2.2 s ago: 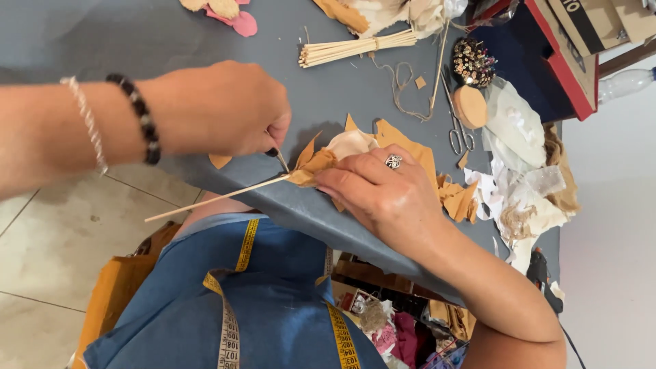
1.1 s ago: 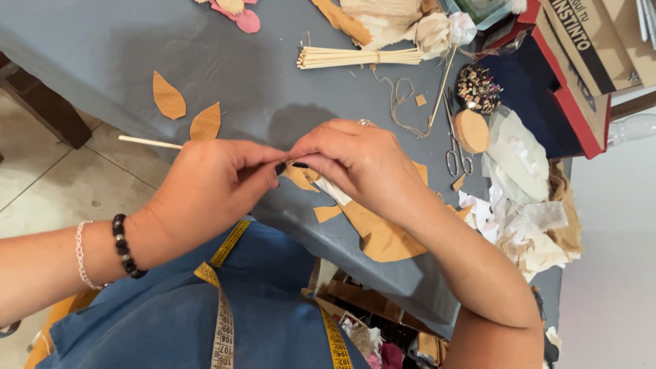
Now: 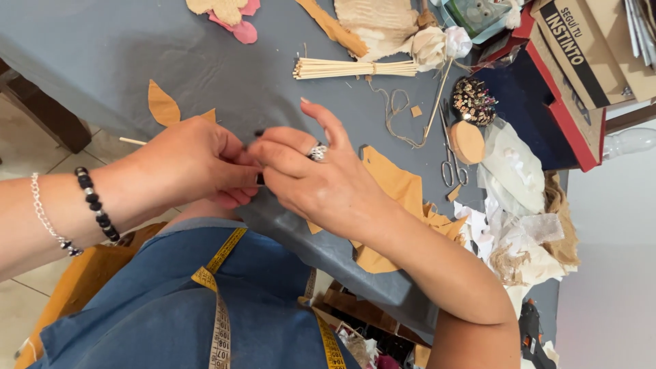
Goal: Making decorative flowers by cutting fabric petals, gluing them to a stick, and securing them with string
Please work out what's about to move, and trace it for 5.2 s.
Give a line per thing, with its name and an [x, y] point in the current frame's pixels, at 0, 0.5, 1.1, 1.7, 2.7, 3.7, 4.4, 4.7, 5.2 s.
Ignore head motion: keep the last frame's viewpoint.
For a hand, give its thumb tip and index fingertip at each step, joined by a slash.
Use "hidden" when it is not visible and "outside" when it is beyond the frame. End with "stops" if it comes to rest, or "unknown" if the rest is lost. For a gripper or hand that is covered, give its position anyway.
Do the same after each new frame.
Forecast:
cream fabric flower with tan leaves on a stick: hidden hidden [289, 176] [285, 183] [288, 179] [309, 183] [315, 185] [317, 183] [320, 192]
short piece of jute twine: [263, 159] [267, 169] [265, 167] [263, 166] [265, 173] [275, 196] [292, 210] [296, 207] [302, 221]
left hand: [262, 172]/[257, 184] [253, 177]/[261, 184] [265, 177]/[271, 185] [264, 179]/[271, 186] [257, 210]/[254, 214] [256, 183]/[271, 182] [261, 188]/[265, 206] [257, 189]/[278, 195] [272, 224]/[282, 213]
right hand: [281, 161]/[278, 176] [280, 165]/[278, 167] [267, 194]/[269, 170] [276, 172]/[269, 169] [296, 125]/[291, 142] [256, 222]/[286, 203] [311, 220]/[312, 225] [312, 219]/[315, 224] [261, 274]/[249, 260]

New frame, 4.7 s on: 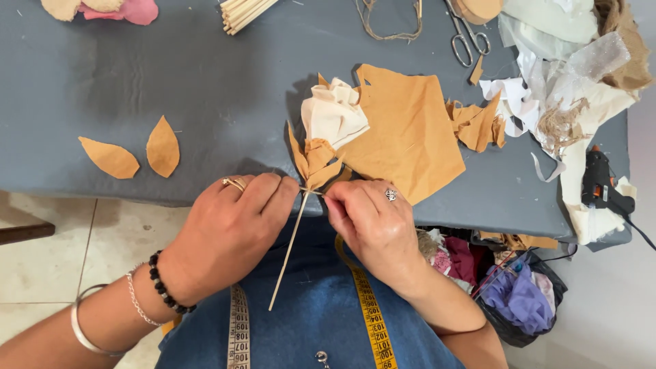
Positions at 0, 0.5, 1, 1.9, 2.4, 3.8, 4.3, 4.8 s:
cream fabric flower with tan leaves on a stick: [320, 154] [327, 165] [367, 196] [392, 226] [362, 219] [318, 183] [318, 184] [318, 195]
short piece of jute twine: [310, 191] [322, 204] [347, 230] [376, 261] [358, 255] [323, 220] [324, 221] [323, 231]
left hand: [261, 193]/[286, 187] [294, 223]/[298, 206] [324, 263]/[326, 233] [365, 272]/[366, 277] [349, 274]/[348, 247] [299, 230]/[306, 223] [294, 237]/[310, 226] [303, 254]/[309, 248]
right hand: [332, 192]/[337, 199] [308, 269]/[291, 256] [324, 273]/[316, 271] [344, 299]/[340, 305] [344, 298]/[328, 291] [336, 217]/[339, 216] [337, 223]/[340, 222] [346, 239]/[346, 228]

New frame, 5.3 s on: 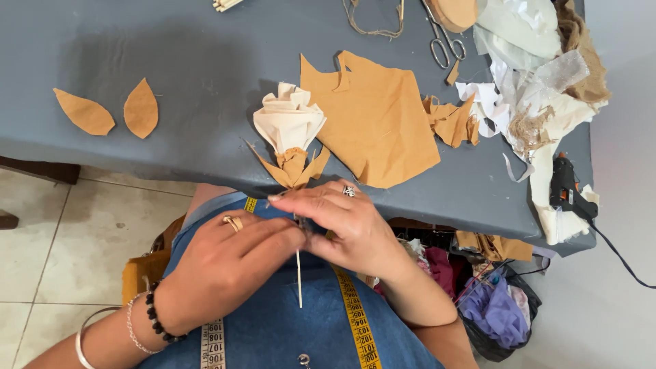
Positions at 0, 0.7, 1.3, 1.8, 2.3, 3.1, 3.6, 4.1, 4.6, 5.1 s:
short piece of jute twine: [297, 194] [294, 192] [304, 194] [307, 219] [304, 212] [300, 200] [295, 202] [289, 205] [289, 198] [288, 192]
left hand: [293, 245]/[297, 236] [266, 209]/[279, 194] [280, 215]/[302, 212] [289, 210]/[310, 204] [286, 211]/[309, 197] [278, 197]/[277, 196] [281, 211]/[293, 204] [277, 208]/[286, 199] [279, 198]/[271, 210] [256, 210]/[276, 192]
right hand: [307, 223]/[279, 201] [296, 216]/[302, 190] [324, 200]/[319, 192] [334, 226]/[344, 203] [318, 211]/[318, 204] [320, 206]/[318, 199] [307, 198]/[298, 198] [289, 212]/[297, 195] [286, 204]/[297, 210] [287, 196]/[293, 201]

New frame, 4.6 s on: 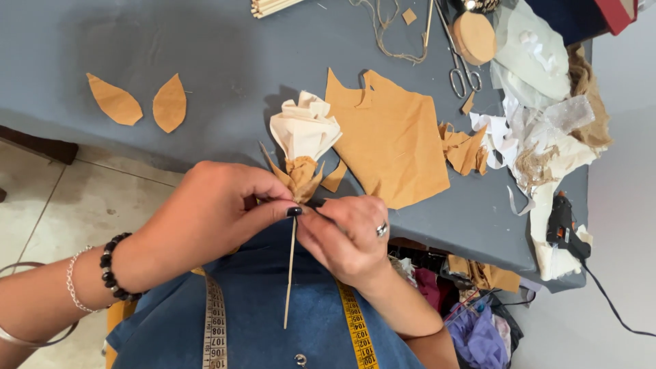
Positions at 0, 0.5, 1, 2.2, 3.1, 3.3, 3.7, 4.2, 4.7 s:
short piece of jute twine: [302, 206] [302, 199] [302, 193] [304, 201] [299, 198] [305, 196] [304, 201] stops
left hand: [291, 205]/[282, 216] [270, 214]/[292, 199] [278, 204]/[294, 200] [281, 198]/[289, 194] [277, 199]/[289, 193] [279, 199]/[289, 193] [277, 198]/[292, 193] [282, 204]/[298, 196] [286, 200]/[290, 197]
right hand: [298, 212]/[309, 219] [300, 204]/[306, 209] [305, 198]/[306, 195] [314, 223]/[333, 201] [299, 201]/[309, 192] [320, 198]/[320, 196] [301, 253]/[318, 228] [304, 203]/[308, 199] [302, 204]/[312, 201]

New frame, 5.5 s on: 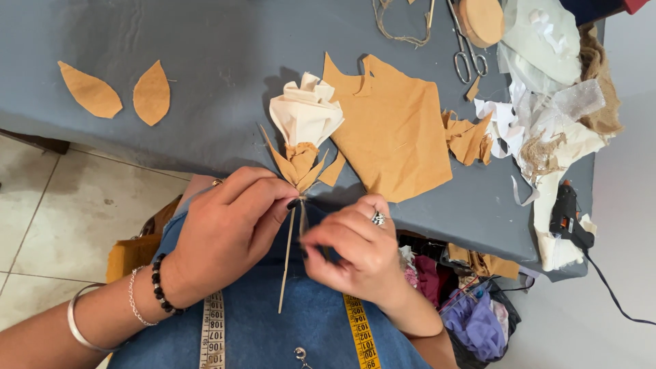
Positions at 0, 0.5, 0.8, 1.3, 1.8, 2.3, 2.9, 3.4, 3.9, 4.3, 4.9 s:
short piece of jute twine: [302, 207] [302, 199] [304, 201] [307, 203] [308, 201] [308, 200] [308, 199] [311, 201] [308, 203] [311, 199] [311, 197]
right hand: [304, 241]/[308, 234] [305, 201]/[310, 196] [305, 198]/[311, 199] [313, 201]/[314, 200] [311, 198]/[310, 198] [324, 205]/[320, 210] [310, 195]/[310, 193] [323, 199]/[319, 203] [317, 220]/[324, 208] [308, 194]/[315, 188] [335, 221]/[350, 190]

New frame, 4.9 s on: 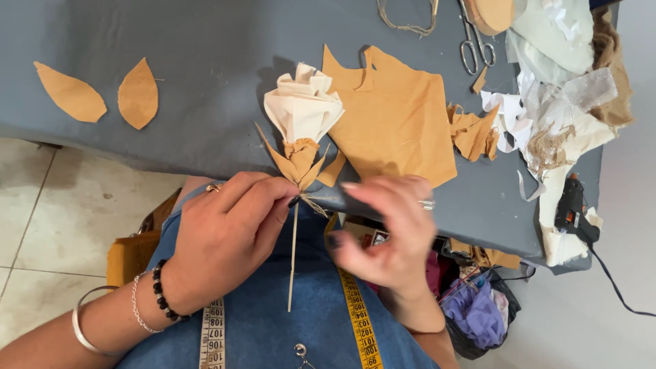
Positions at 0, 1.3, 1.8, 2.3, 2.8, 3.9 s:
cream fabric flower with tan leaves on a stick: [301, 151] [296, 150] [295, 153] [375, 156] [424, 118] [354, 70]
short piece of jute twine: [309, 201] [291, 193] [294, 199] [360, 244] [445, 288] [351, 188]
left hand: [283, 196]/[290, 191] [283, 222]/[272, 220] [275, 225]/[277, 220] [307, 287]/[317, 279] [439, 351]/[438, 308] [352, 226]/[359, 201]
right hand: [334, 226]/[349, 193] [306, 213]/[318, 208] [279, 261]/[274, 256] [311, 271]/[311, 260] [362, 295]/[359, 280] [318, 222]/[322, 219]

